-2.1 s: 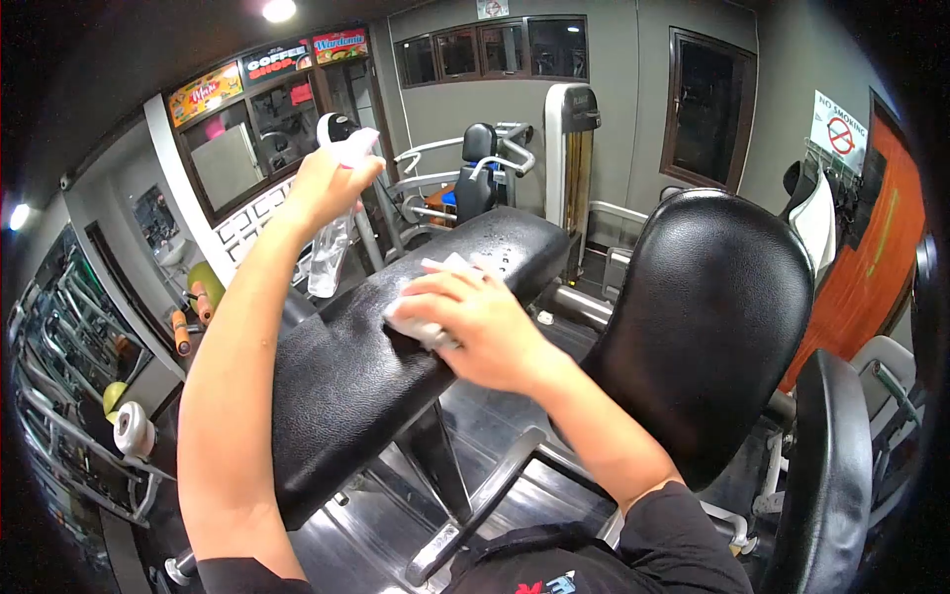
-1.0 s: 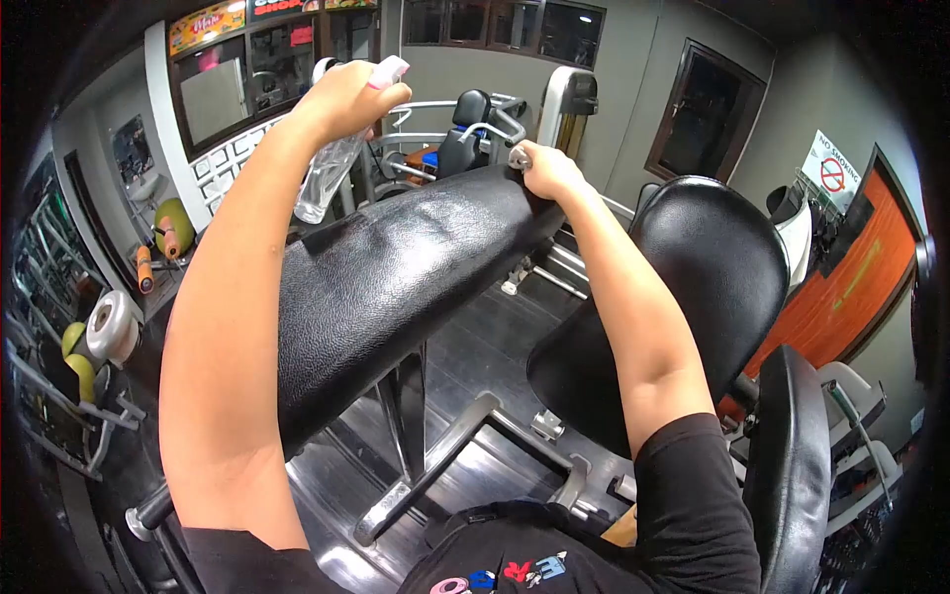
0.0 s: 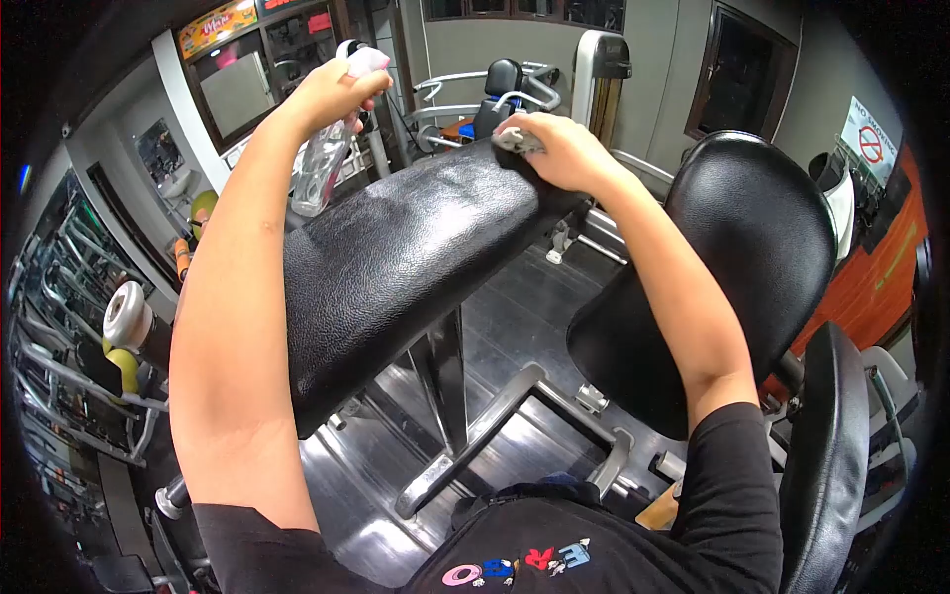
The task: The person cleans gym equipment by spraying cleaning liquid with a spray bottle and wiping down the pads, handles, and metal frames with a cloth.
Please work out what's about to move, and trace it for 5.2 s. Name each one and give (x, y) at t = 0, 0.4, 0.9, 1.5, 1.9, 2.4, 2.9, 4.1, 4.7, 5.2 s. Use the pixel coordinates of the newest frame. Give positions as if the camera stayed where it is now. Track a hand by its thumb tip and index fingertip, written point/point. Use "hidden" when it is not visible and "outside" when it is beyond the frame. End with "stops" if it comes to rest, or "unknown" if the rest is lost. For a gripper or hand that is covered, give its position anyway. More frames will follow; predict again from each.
clear spray bottle with pink nozzle: (330, 143) (329, 148) (331, 143) (331, 143) (325, 144) (326, 144) (316, 146) (305, 155) (301, 145) (387, 87)
gray cleaning cloth: (518, 140) (517, 129) (495, 159) (437, 168) (475, 128) (540, 139) (543, 153) (461, 213) (474, 171) (583, 142)
left hand: (389, 76)/(379, 88) (393, 88)/(378, 98) (398, 87)/(377, 95) (391, 98)/(370, 103) (384, 101)/(362, 109) (379, 101)/(354, 108) (365, 97)/(340, 108) (354, 113)/(330, 122) (363, 94)/(349, 108) (547, 45)/(500, 51)
right hand: (528, 154)/(503, 132) (538, 145)/(513, 123) (517, 172)/(479, 148) (462, 182)/(415, 159) (497, 140)/(466, 117) (560, 148)/(539, 130) (569, 162)/(549, 145) (505, 217)/(445, 192) (504, 177)/(463, 158) (590, 140)/(571, 126)

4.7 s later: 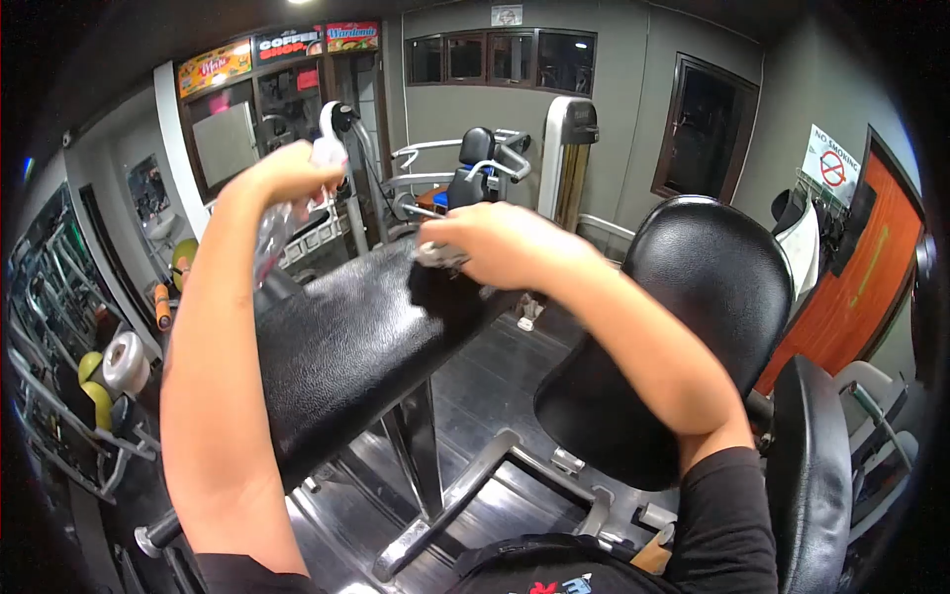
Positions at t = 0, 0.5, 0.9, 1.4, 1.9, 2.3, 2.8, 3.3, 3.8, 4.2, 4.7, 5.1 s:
clear spray bottle with pink nozzle: (285, 220) (362, 188) (358, 322) (179, 426) (193, 519) (249, 506) (255, 547) (406, 578) outside (432, 584) stops
gray cleaning cloth: (441, 254) (544, 219) (516, 172) (466, 206) (451, 222) (436, 225) (433, 232) (439, 243) (437, 271) (456, 268) (399, 360) (267, 382)
left hand: (342, 174)/(330, 186) (500, 149)/(462, 150) (410, 352)/(399, 318) (238, 392)/(217, 387) (246, 521)/(233, 523) (309, 511)/(288, 496) (298, 544)/(298, 528) (426, 577)/(429, 565) outside (454, 585)/(451, 574) (446, 585)/(442, 573) (442, 586)/(439, 576)
right hand: (468, 259)/(431, 242) (550, 218)/(533, 204) (531, 180)/(500, 161) (485, 207)/(447, 196) (470, 229)/(438, 212) (461, 235)/(428, 215) (454, 248)/(431, 223) (438, 261)/(416, 233) (442, 291)/(415, 260) (469, 283)/(436, 256) (415, 359)/(364, 339) (287, 388)/(235, 367)

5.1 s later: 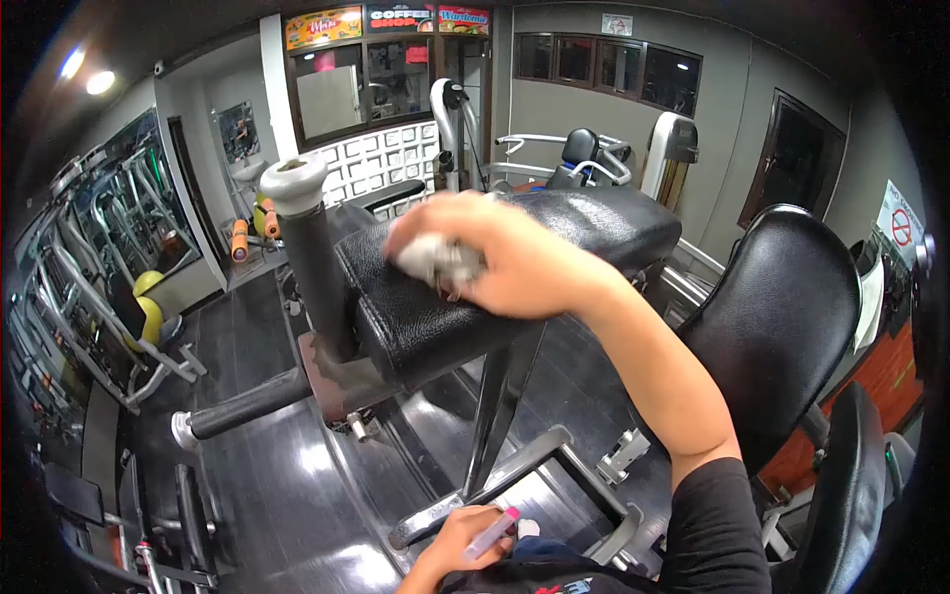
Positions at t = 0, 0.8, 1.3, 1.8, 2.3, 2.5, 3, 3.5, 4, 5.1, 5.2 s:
clear spray bottle with pink nozzle: (491, 536) (470, 539) (456, 530) (482, 516) (501, 501) (510, 499) (500, 497) (457, 511) (420, 508) (403, 513) (406, 512)
gray cleaning cloth: (438, 260) (423, 207) (585, 278) (557, 337) (636, 231) (677, 214) (624, 300) (688, 216) (555, 217) (536, 352) (590, 331)
left hand: (508, 542)/(508, 531) (490, 544)/(487, 536) (477, 533)/(474, 524) (504, 522)/(501, 514) (528, 503)/(529, 479) (536, 504)/(527, 494) (518, 497)/(512, 492) (474, 514)/(472, 503) (432, 516)/(432, 504) (417, 523)/(418, 516) (424, 522)/(423, 515)
right hand: (455, 272)/(408, 236) (433, 229)/(407, 205) (575, 277)/(574, 245) (541, 330)/(545, 316) (630, 237)/(638, 211) (672, 215)/(686, 201) (608, 290)/(628, 281) (687, 203)/(701, 192) (550, 238)/(539, 199) (513, 352)/(518, 350) (575, 329)/(599, 310)

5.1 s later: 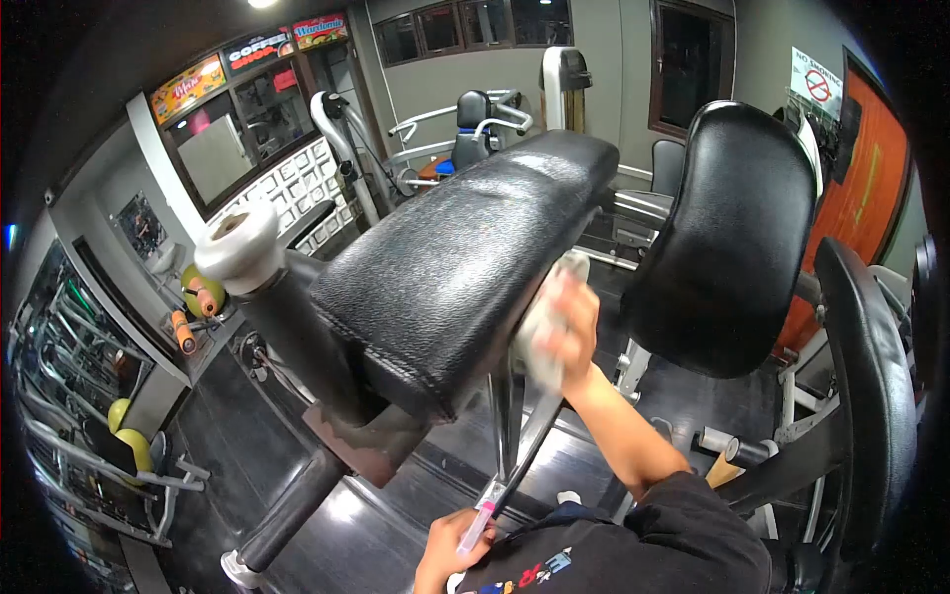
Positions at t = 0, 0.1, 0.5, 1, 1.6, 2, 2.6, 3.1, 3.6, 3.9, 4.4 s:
clear spray bottle with pink nozzle: (475, 530) (479, 528) (507, 501) (521, 478) (522, 492) (515, 514) (500, 543) (506, 548) (523, 558) (524, 578) (510, 573)
gray cleaning cloth: (546, 324) (576, 281) (583, 318) (586, 223) (565, 288) (518, 138) (398, 191) (533, 365) (600, 268) (603, 234) (556, 273)
left hand: (493, 532)/(490, 525) (500, 529)/(495, 523) (530, 497)/(524, 492) (545, 466)/(534, 466) (543, 492)/(536, 486) (532, 515)/(526, 505) (509, 549)/(506, 539) (518, 553)/(512, 539) (538, 559)/(529, 545) (539, 574)/(531, 565) (521, 578)/(517, 566)
right hand: (519, 333)/(534, 330) (559, 285)/(577, 257) (593, 302)/(587, 300) (560, 234)/(583, 210) (543, 290)/(570, 260) (522, 158)/(506, 134) (424, 197)/(390, 183) (511, 355)/(519, 344) (599, 265)/(610, 238) (588, 237)/(600, 216) (550, 282)/(552, 245)

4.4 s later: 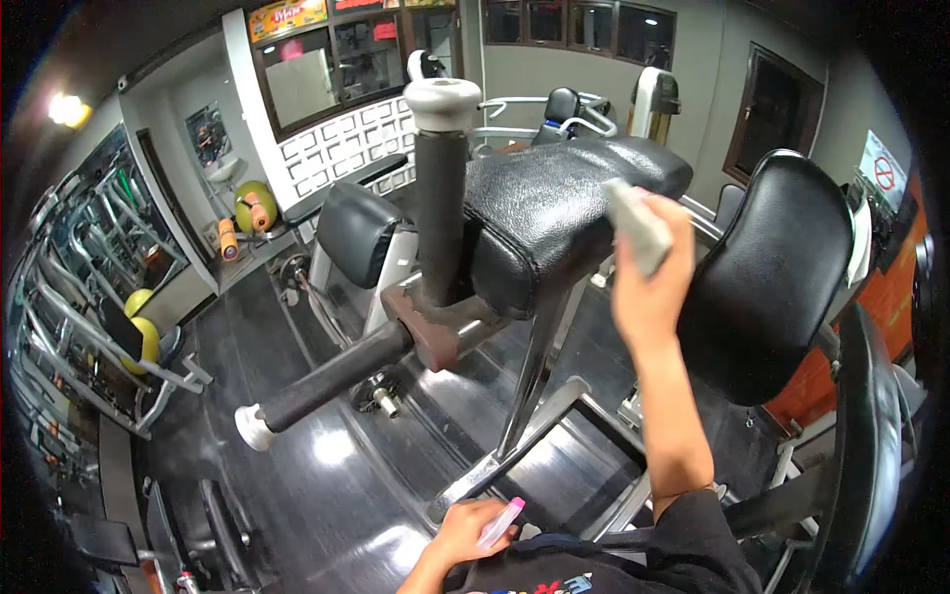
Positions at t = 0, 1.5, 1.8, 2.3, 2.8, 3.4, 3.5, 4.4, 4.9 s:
clear spray bottle with pink nozzle: (500, 524) (338, 469) (371, 471) (384, 498) (339, 518) (314, 484) (314, 480) (287, 470) (289, 465)
gray cleaning cloth: (635, 226) (585, 478) (602, 485) (602, 476) (407, 171) (404, 201) (413, 300) (326, 198) (291, 206)
left hand: (510, 532)/(509, 519) (336, 467)/(359, 449) (370, 466)/(387, 444) (391, 495)/(401, 472) (366, 530)/(370, 517) (330, 496)/(334, 485) (329, 494)/(332, 483) (297, 478)/(303, 472) (300, 474)/(306, 469)
right hand: (628, 234)/(638, 202) (592, 475)/(600, 450) (607, 480)/(611, 458) (603, 472)/(611, 450) (446, 210)/(381, 131) (428, 252)/(366, 198) (445, 331)/(393, 281) (336, 201)/(331, 185) (311, 197)/(272, 155)

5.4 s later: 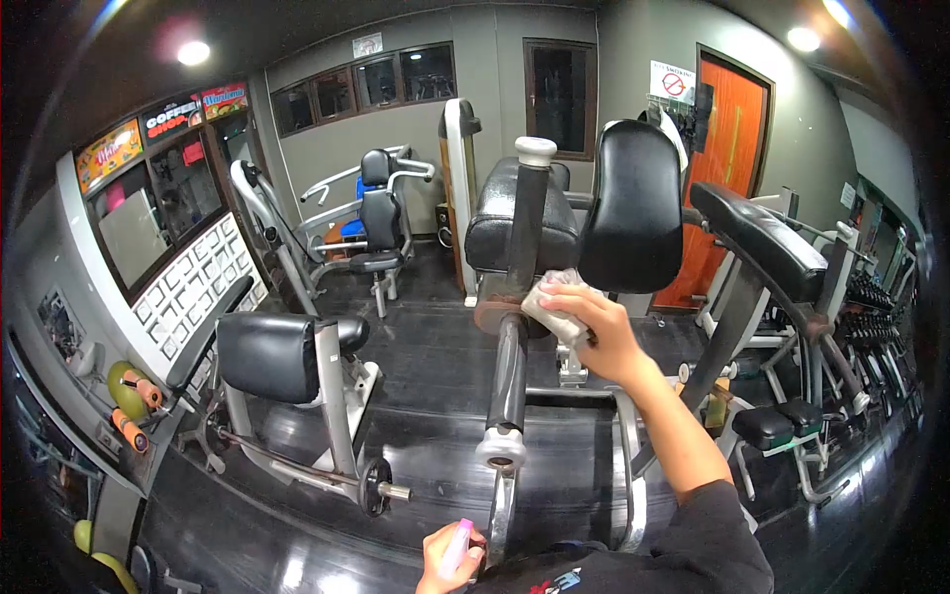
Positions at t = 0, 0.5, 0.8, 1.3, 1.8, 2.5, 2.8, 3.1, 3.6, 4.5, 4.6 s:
clear spray bottle with pink nozzle: (457, 549) (492, 547) (490, 560) (543, 491) (561, 480) (499, 532) (444, 524) (401, 523) (371, 510) (458, 521) (469, 510)
gray cleaning cloth: (555, 304) (540, 307) (592, 406) (604, 444) (604, 458) (563, 361) (550, 312) (550, 350) (534, 321) (588, 355) (608, 317)
left hand: (485, 547)/(478, 540) (517, 545)/(509, 535) (507, 553)/(500, 544) (553, 479)/(538, 476) (568, 467)/(546, 463) (523, 524)/(512, 517) (472, 520)/(463, 510) (424, 521)/(419, 515) (393, 511)/(390, 504) (467, 507)/(462, 499) (486, 503)/(474, 497)
right hand: (574, 328)/(546, 300) (562, 334)/(527, 316) (593, 406)/(584, 382) (608, 445)/(590, 435) (608, 458)/(591, 446) (566, 377)/(561, 346) (558, 331)/(553, 293) (554, 373)/(548, 334) (535, 338)/(545, 298) (589, 361)/(600, 333) (605, 330)/(622, 300)

